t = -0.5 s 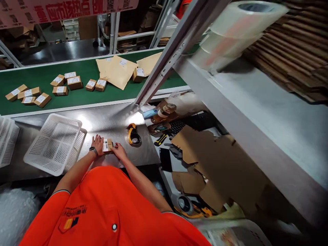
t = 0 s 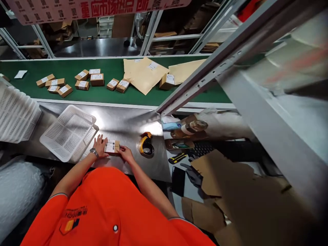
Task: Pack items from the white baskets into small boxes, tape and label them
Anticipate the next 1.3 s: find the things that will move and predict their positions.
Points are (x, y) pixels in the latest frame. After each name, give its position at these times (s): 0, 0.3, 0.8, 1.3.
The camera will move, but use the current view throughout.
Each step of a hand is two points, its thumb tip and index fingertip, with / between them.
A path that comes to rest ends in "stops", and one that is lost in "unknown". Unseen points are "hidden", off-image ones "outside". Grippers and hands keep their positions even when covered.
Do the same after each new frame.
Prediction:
small labeled cardboard box: (111, 147) (111, 147) (109, 143) (119, 135)
left hand: (107, 156)/(105, 138) (106, 153)/(106, 141) (113, 151)/(118, 140) (109, 136)/(104, 129)

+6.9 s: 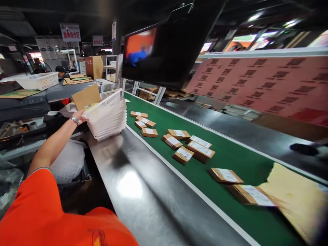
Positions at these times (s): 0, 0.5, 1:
white plastic basket: hidden (115, 135) (146, 183)
brown folding cardboard box: hidden (93, 118) (132, 156)
yellow-green product package: hidden (98, 137) (135, 177)

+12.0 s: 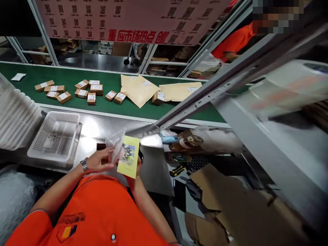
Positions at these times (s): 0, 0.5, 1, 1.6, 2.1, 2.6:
yellow-green product package: (129, 156) (128, 157) (135, 156) (121, 162) (101, 164) hidden
clear bubble wrap bag: (116, 144) (112, 150) (114, 141) (116, 137) (88, 132) (86, 145)
left hand: (113, 164)/(109, 163) (115, 144)/(106, 148) (104, 134)/(98, 138) (109, 137)/(108, 139) (76, 128)/(76, 130) (80, 140)/(79, 142)
right hand: (135, 153)/(125, 152) (133, 156)/(126, 151) (142, 157)/(134, 155) (119, 161)/(122, 142) (100, 162)/(94, 150) unknown

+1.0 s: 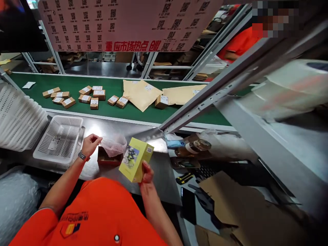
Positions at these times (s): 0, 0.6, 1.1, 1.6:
yellow-green product package: (136, 160) (121, 165) (101, 166) hidden
clear bubble wrap bag: (114, 144) (116, 140) (90, 135) (88, 148)
left hand: (104, 137)/(99, 141) (109, 139)/(108, 142) (79, 131)/(79, 132) (83, 143)/(81, 145)
right hand: (142, 161)/(135, 158) (118, 163)/(122, 145) (99, 164)/(95, 152) unknown

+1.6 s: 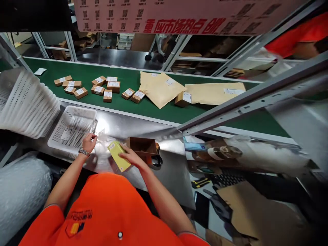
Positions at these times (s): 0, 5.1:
brown folding cardboard box: (142, 148) (158, 154)
left hand: (97, 137)/(96, 139) (132, 156)/(130, 151)

